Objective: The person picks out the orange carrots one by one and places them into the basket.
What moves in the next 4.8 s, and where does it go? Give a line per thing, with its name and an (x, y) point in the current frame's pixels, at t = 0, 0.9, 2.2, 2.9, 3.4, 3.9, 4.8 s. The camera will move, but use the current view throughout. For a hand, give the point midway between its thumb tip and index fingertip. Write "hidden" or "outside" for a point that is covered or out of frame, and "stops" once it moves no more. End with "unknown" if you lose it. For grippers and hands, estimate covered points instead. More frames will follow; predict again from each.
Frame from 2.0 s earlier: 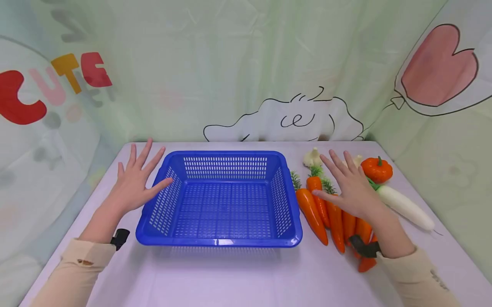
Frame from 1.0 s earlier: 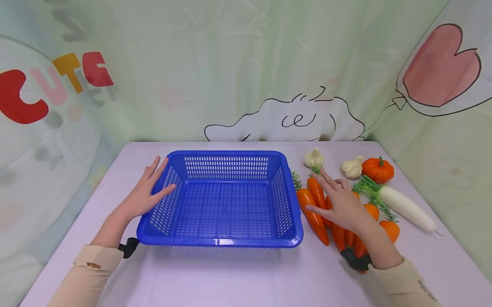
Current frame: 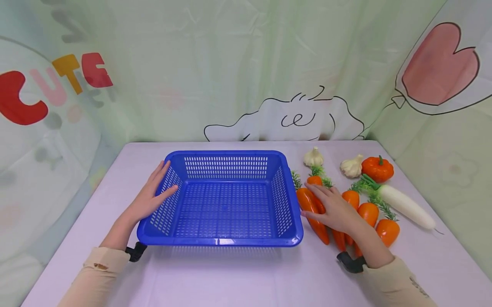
orange carrot with dark green top: (312, 213) (312, 213) (309, 213) (318, 199) (309, 188) (288, 178) (257, 165)
right hand: (314, 198) (312, 205) (313, 204) (323, 190) (316, 179) (296, 169) (265, 158)

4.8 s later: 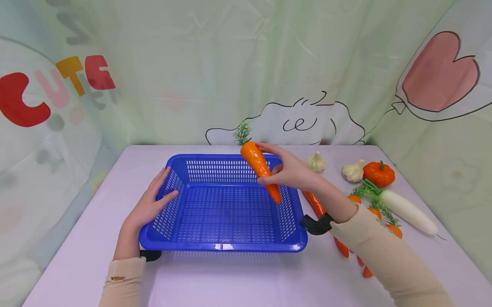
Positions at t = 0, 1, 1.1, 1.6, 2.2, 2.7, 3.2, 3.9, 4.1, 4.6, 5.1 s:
orange carrot with dark green top: (261, 170) (223, 178) (220, 181) (211, 190) (205, 195) (204, 202) (201, 203) (196, 208) stops
right hand: (268, 162) (230, 173) (228, 176) (218, 185) (212, 190) (210, 197) (207, 198) (204, 200) (203, 198) (205, 189) (217, 187)

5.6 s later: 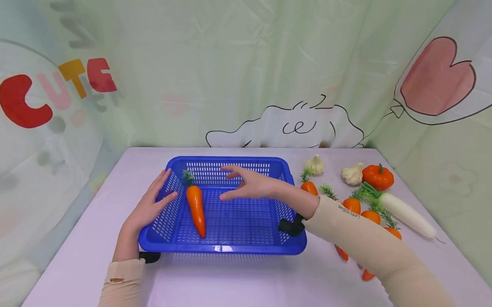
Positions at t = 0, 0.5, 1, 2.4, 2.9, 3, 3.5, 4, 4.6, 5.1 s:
right hand: (232, 183) (255, 176) (280, 172) (321, 171) (323, 174) (323, 175) (324, 180) (322, 186) (316, 188) (315, 188)

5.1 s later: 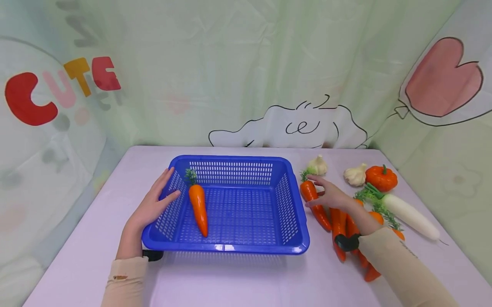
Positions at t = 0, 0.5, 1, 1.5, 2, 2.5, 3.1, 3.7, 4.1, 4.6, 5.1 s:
orange carrot with light green top: (314, 204) (312, 204) (312, 203) (318, 195) (317, 187) (309, 183) (293, 180) (273, 178) (259, 176) (240, 178) (228, 182)
right hand: (317, 189) (316, 191) (319, 189) (325, 181) (324, 171) (316, 168) (300, 163) (279, 162) (264, 162) (245, 164) (233, 170)

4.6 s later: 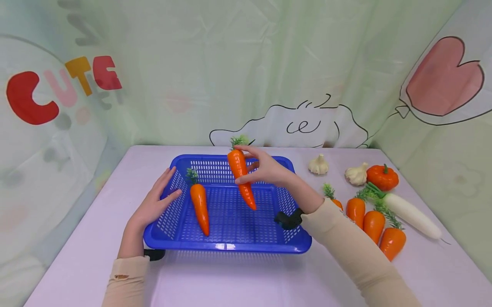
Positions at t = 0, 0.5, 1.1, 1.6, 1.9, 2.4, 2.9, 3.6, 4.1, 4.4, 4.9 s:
orange carrot with light green top: (241, 177) (230, 182) (222, 189) (216, 193) (213, 199) (212, 204) (210, 205) (213, 209) stops
right hand: (247, 164) (235, 169) (227, 177) (221, 182) (218, 188) (217, 192) (215, 194) (217, 191) (226, 190) (240, 183) (268, 180)

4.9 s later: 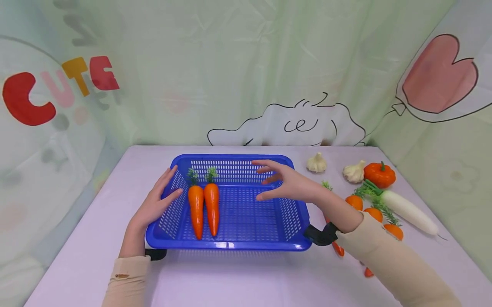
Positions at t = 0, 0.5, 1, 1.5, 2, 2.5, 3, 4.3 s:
right hand: (266, 179) (295, 178) (314, 179) (325, 186) (336, 187) (340, 194) (339, 201) (329, 212)

